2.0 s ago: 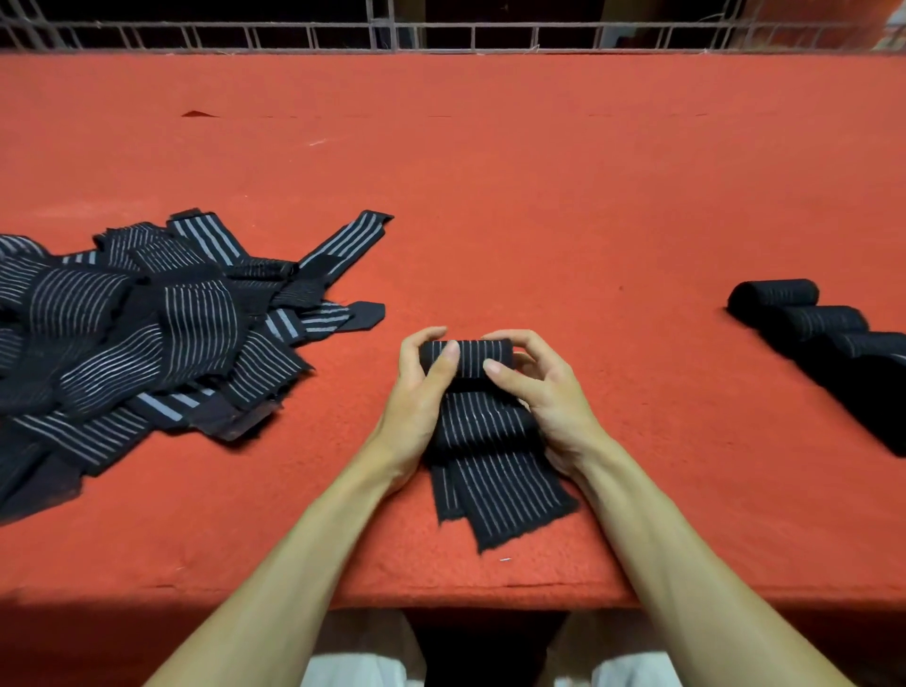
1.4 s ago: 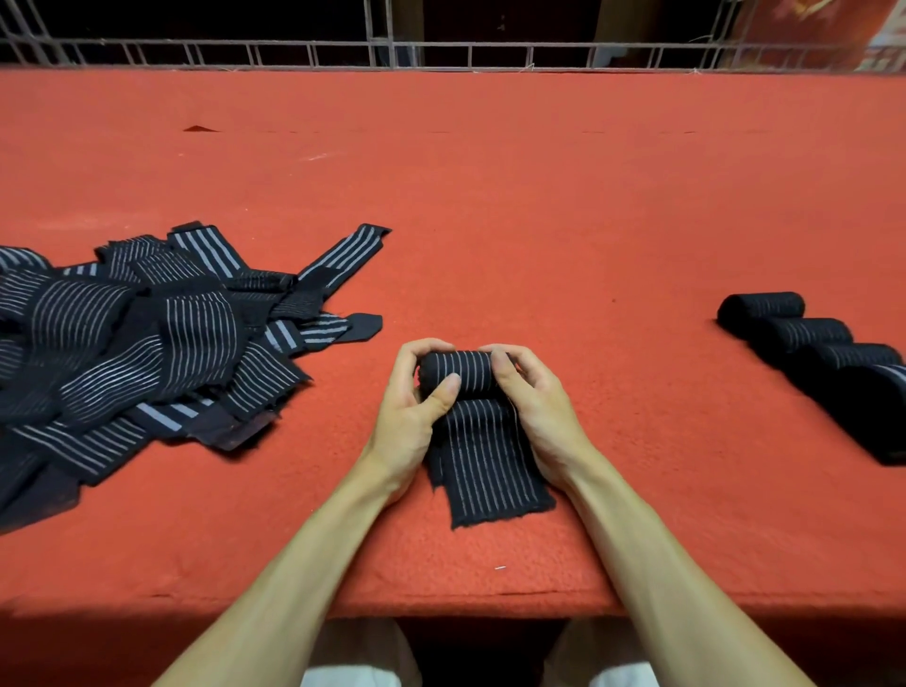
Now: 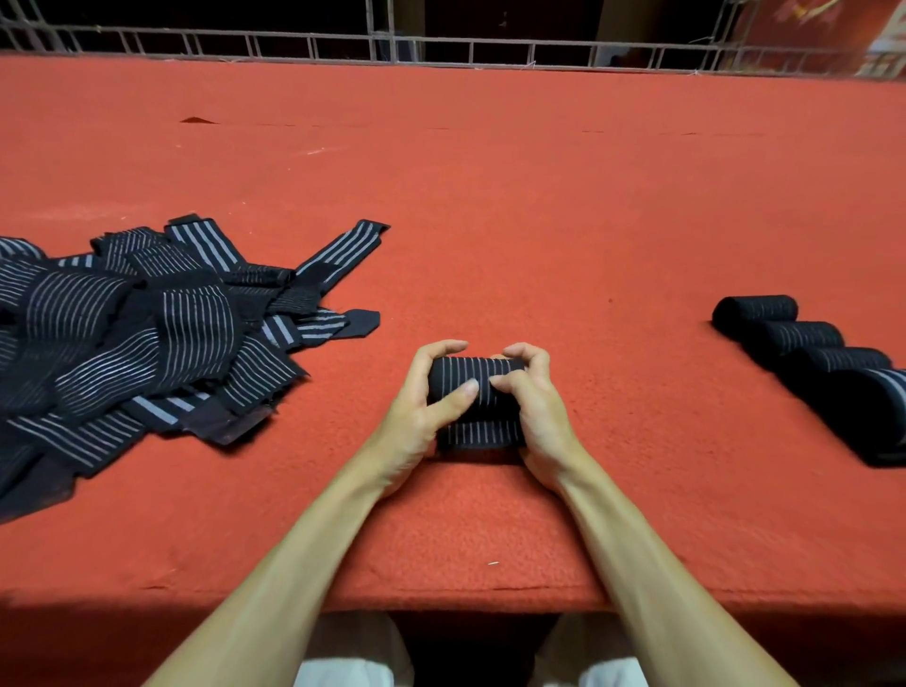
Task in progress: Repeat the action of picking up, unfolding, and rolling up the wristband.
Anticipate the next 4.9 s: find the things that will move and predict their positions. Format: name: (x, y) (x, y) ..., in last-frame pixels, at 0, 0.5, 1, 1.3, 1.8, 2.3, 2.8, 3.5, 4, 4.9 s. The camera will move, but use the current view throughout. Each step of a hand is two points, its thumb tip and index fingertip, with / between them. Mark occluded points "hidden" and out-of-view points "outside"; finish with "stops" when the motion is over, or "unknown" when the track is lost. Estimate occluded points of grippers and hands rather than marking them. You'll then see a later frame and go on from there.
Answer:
black wristband with thin white stripes: (477, 392) (466, 374) (562, 317) (642, 280) (705, 293) (721, 294) stops
black wristband with wide grey stripes: (326, 266) (326, 266) (326, 266) (326, 266) (326, 266) (326, 266) (326, 266) (326, 266) (346, 276) (443, 298)
left hand: (475, 389)/(471, 349) (460, 379)/(445, 347) (553, 321)/(544, 292) (639, 281)/(627, 265) (706, 285)/(695, 287) (624, 303)/(632, 297) (306, 366)/(323, 355) (256, 356)/(256, 343) (267, 317)/(272, 323) (392, 260)/(381, 252)
right hand: (495, 378)/(499, 353) (481, 372)/(488, 345) (594, 315)/(594, 288) (722, 253)/(723, 244) (773, 284)/(767, 268) (690, 282)/(682, 271) (438, 353)/(431, 346) (317, 309)/(335, 314) (331, 273)/(329, 275) (435, 210)/(420, 208)

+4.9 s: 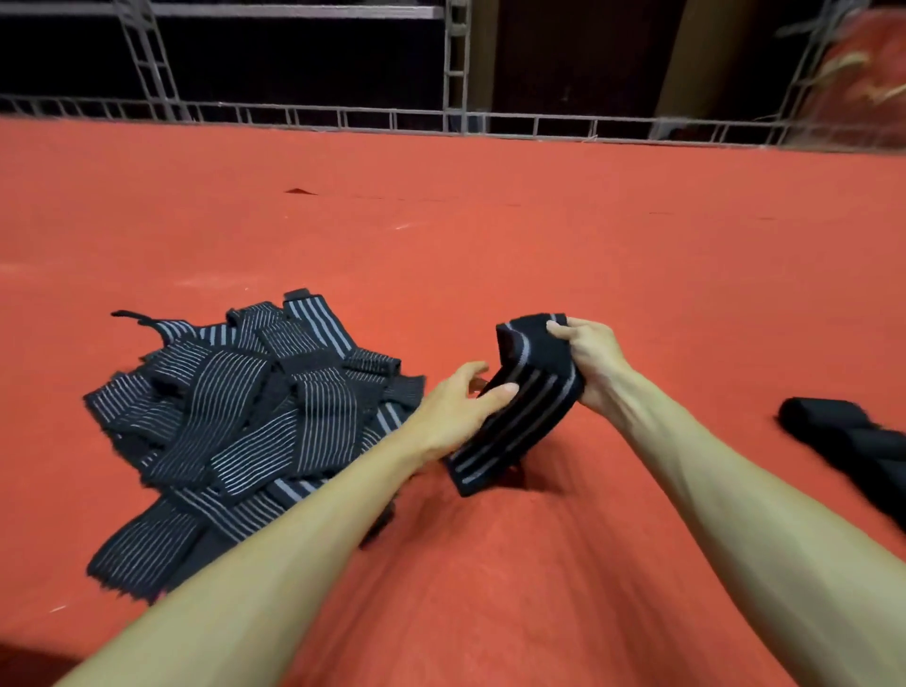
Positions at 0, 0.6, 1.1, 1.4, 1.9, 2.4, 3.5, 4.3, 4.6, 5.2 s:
black wristband with wide grey stripes: (527, 390) (577, 528) (547, 510) (579, 471) (568, 440) (522, 477) (534, 490) stops
black wristband with wide grey stripes: (389, 419) (389, 419) (389, 419) (389, 419) (389, 419) (389, 419) (389, 419) (416, 416) (406, 411) (394, 420)
left hand: (515, 385)/(496, 367) (567, 554)/(577, 552) (531, 533)/(537, 527) (545, 545)/(560, 547) (563, 498)/(576, 500) (522, 466)/(517, 492) (527, 602)/(497, 610) (405, 431)/(399, 418) (373, 432)/(373, 433) (354, 415)/(358, 415)
right hand: (546, 332)/(535, 332) (615, 470)/(617, 477) (551, 439)/(580, 441) (613, 342)/(611, 347) (602, 329)/(601, 325) (538, 373)/(541, 357) (561, 504)/(592, 517) (418, 411)/(437, 413) (418, 406)/(436, 403) (421, 414)/(442, 401)

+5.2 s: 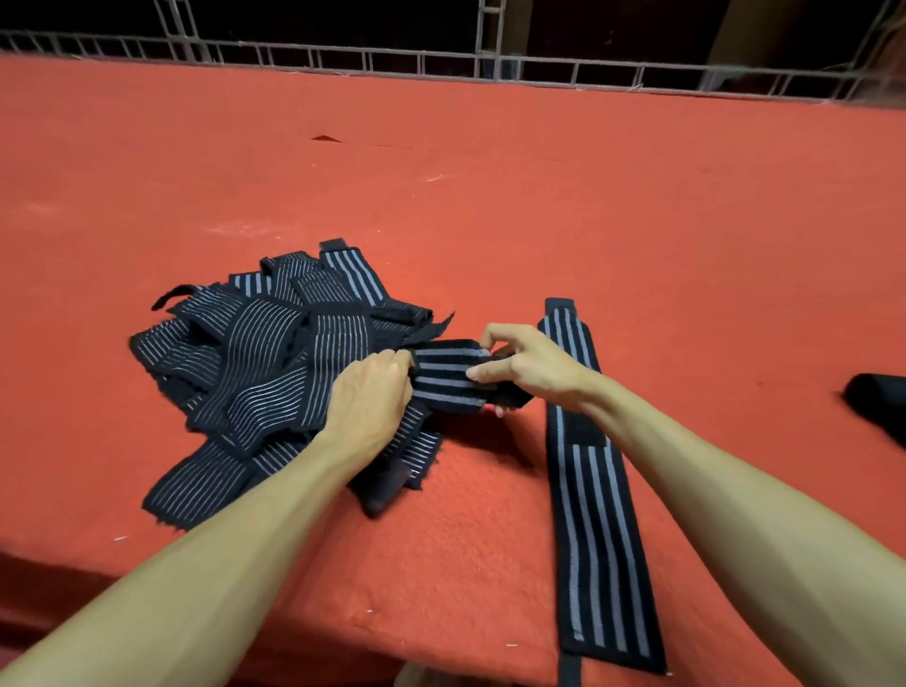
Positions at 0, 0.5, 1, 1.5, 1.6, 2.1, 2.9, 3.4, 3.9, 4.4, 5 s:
black wristband with wide grey stripes: (589, 456) (589, 456) (589, 456) (589, 456) (589, 456) (589, 456) (589, 456) (589, 456) (589, 456) (591, 473) (567, 466)
black wristband with wide grey stripes: (446, 377) (602, 364) (691, 327) (657, 428) (665, 433) (782, 415) (803, 520) (668, 463) (645, 466) (684, 495) (681, 497)
left hand: (398, 371)/(401, 371) (545, 406)/(551, 353) (631, 335)/(664, 289) (665, 339)/(684, 316) (665, 352)/(717, 313) (724, 452)/(735, 337) (798, 476)/(790, 488) (648, 422)/(621, 429) (616, 427)/(610, 406) (587, 557)/(560, 570) (554, 567)/(520, 566)
right hand: (470, 372)/(493, 360) (722, 317)/(733, 296) (871, 286)/(886, 274) (705, 435)/(718, 420) (717, 399)/(729, 389) (895, 209)/(848, 202) (797, 293)/(783, 277) (664, 314)/(658, 297) (653, 369)/(656, 355) (705, 533)/(729, 544) (697, 541)/(718, 547)

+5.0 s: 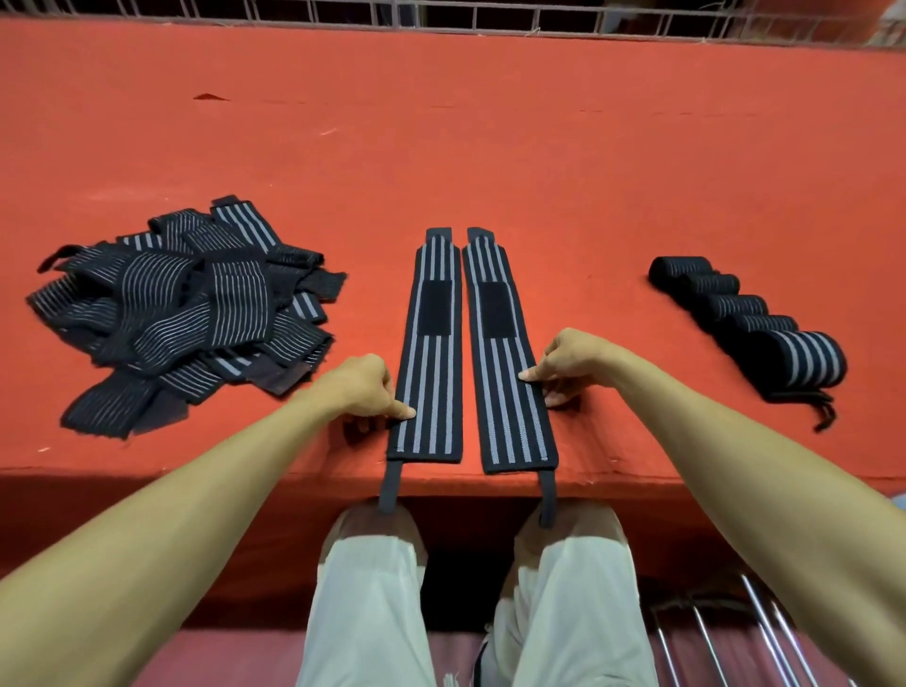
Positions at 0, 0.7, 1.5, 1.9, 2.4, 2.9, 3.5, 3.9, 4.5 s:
black wristband with wide grey stripes: (432, 347) (432, 341) (432, 341) (432, 341) (432, 341) (415, 352) (414, 305) (405, 330) hidden
black wristband with wide grey stripes: (503, 347) (505, 362) (497, 319) (450, 327) (456, 349) (456, 351) (442, 308) (457, 287) (532, 340)
left hand: (416, 412)/(389, 414) (452, 266)/(454, 264) (475, 247)/(474, 245) (426, 250)/(433, 246) (414, 243)/(415, 243) (424, 239)/(424, 241) (417, 165)/(419, 156) (423, 56)/(435, 84) outside/(517, 55)
right hand: (522, 380)/(538, 382) (494, 250)/(504, 243) (481, 186)/(475, 184) (445, 209)/(454, 205) (442, 243)/(450, 240) (447, 247)/(451, 241) (446, 185)/(458, 176) (471, 71)/(477, 81) outside/(535, 6)

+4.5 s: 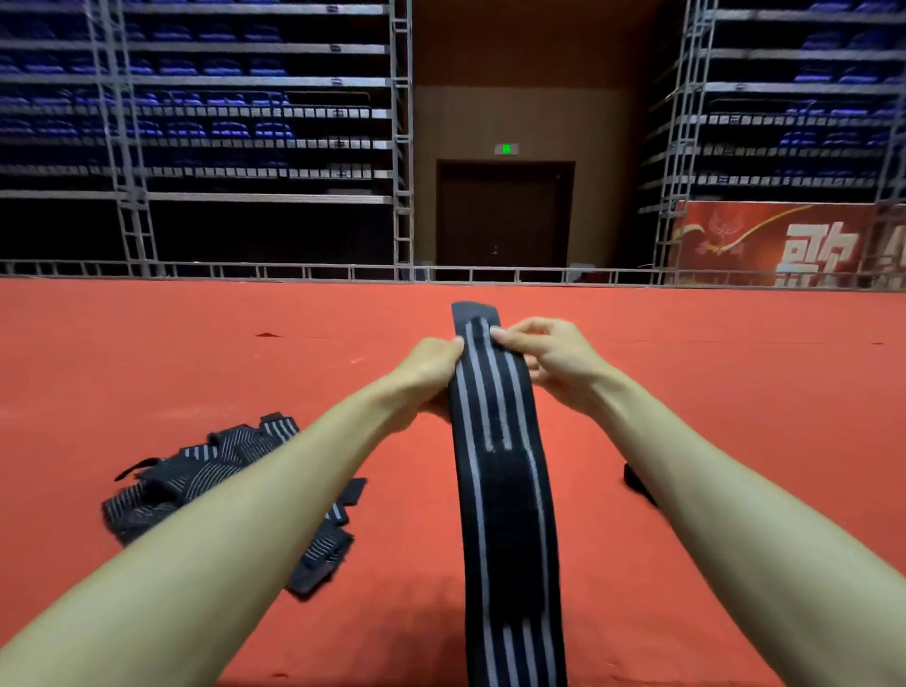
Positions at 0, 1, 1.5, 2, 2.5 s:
black wristband with wide grey stripes: (510, 531) (504, 584) (504, 576) (508, 576) (498, 564)
left hand: (465, 333)/(486, 364) (482, 484)/(485, 468) (475, 474)/(485, 477) (486, 497)/(482, 474) (496, 489)/(490, 474)
right hand: (492, 332)/(494, 340) (500, 487)/(498, 471) (497, 489)/(493, 475) (507, 469)/(494, 480) (498, 484)/(499, 480)

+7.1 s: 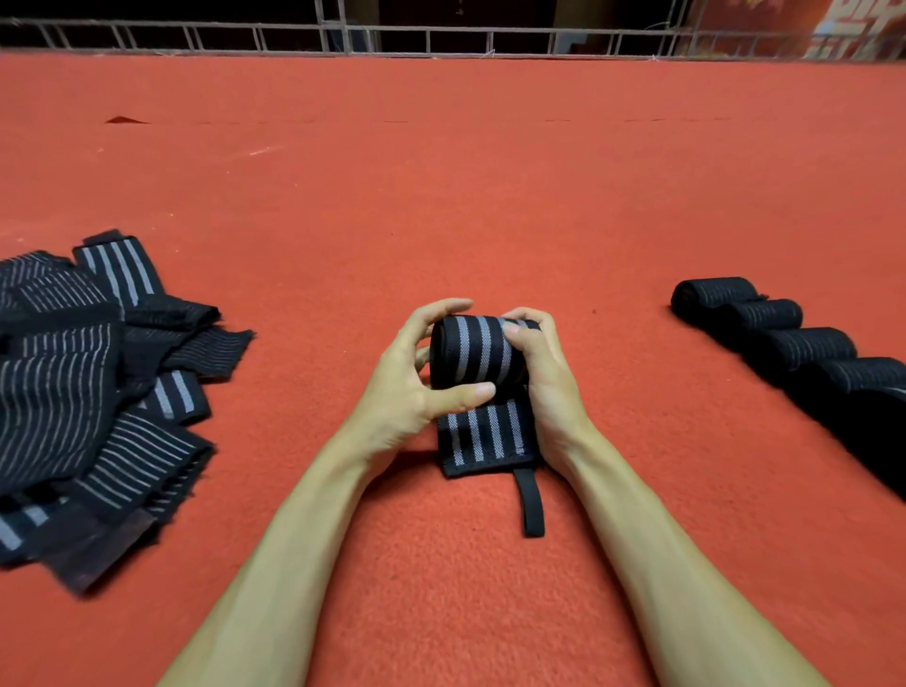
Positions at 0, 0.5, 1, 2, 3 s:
black wristband with wide grey stripes: (478, 371) (479, 371) (480, 372) outside (763, 460)
black wristband with wide grey stripes: (478, 371) (479, 371) (480, 372) outside (763, 460)

